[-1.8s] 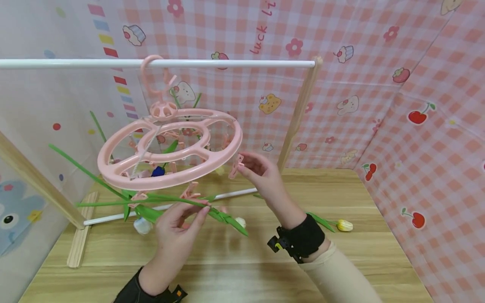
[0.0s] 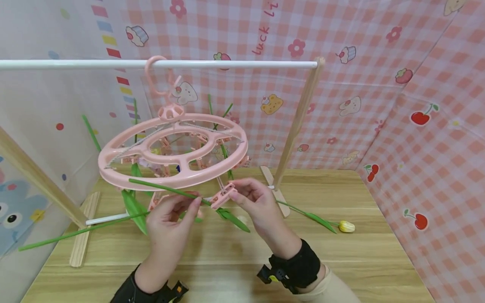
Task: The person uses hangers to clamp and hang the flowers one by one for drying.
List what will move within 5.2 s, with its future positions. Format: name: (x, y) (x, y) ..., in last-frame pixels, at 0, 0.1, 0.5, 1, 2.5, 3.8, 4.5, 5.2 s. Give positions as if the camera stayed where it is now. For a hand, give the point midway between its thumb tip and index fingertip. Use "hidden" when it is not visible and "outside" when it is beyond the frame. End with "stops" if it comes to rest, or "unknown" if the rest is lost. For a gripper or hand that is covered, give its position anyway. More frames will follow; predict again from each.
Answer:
right hand: (231, 187) (230, 187) (229, 188) (228, 188) (232, 191) (289, 197) (304, 204) (300, 208)

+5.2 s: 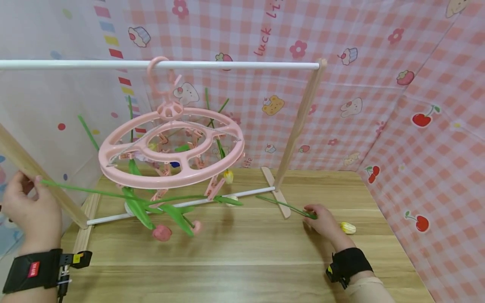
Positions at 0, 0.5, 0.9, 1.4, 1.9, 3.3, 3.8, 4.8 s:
yellow tulip with green stem: (308, 215) (306, 214) (302, 215) (303, 210) (296, 208) (280, 207) (266, 208) (257, 209)
left hand: (43, 171) (41, 172) (42, 172) (42, 171) (41, 171) (45, 173) (106, 191) (201, 205)
right hand: (300, 209) (299, 211) (300, 213) (302, 209) (297, 206) (283, 208) (272, 209) (261, 212)

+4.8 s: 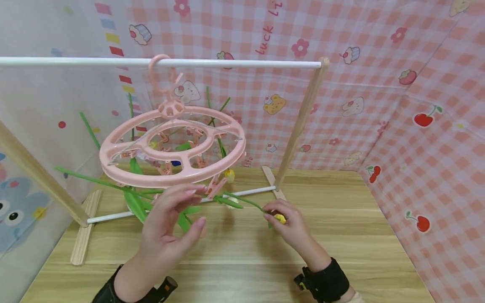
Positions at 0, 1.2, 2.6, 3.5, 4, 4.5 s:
yellow tulip with green stem: (261, 210) (236, 218) (222, 215) (215, 213) stops
left hand: (203, 205) (223, 215) (218, 210) (210, 210) stops
right hand: (262, 211) (244, 217) (237, 224) (251, 181) (242, 149) (237, 151)

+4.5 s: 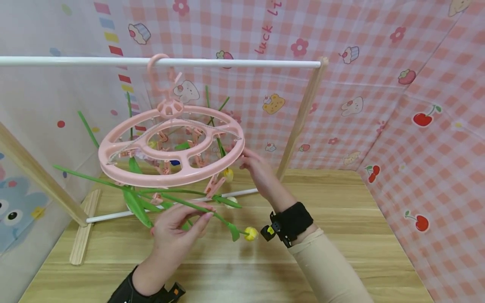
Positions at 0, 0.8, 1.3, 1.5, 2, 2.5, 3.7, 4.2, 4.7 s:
yellow tulip with green stem: (214, 214) (212, 212) (206, 208) (203, 204) stops
left hand: (212, 210) (211, 208) (204, 203) (200, 200) (198, 198) (193, 197) (189, 195) stops
right hand: (236, 150) (240, 162) (241, 173) (239, 179) (232, 188) (234, 187) (231, 186) stops

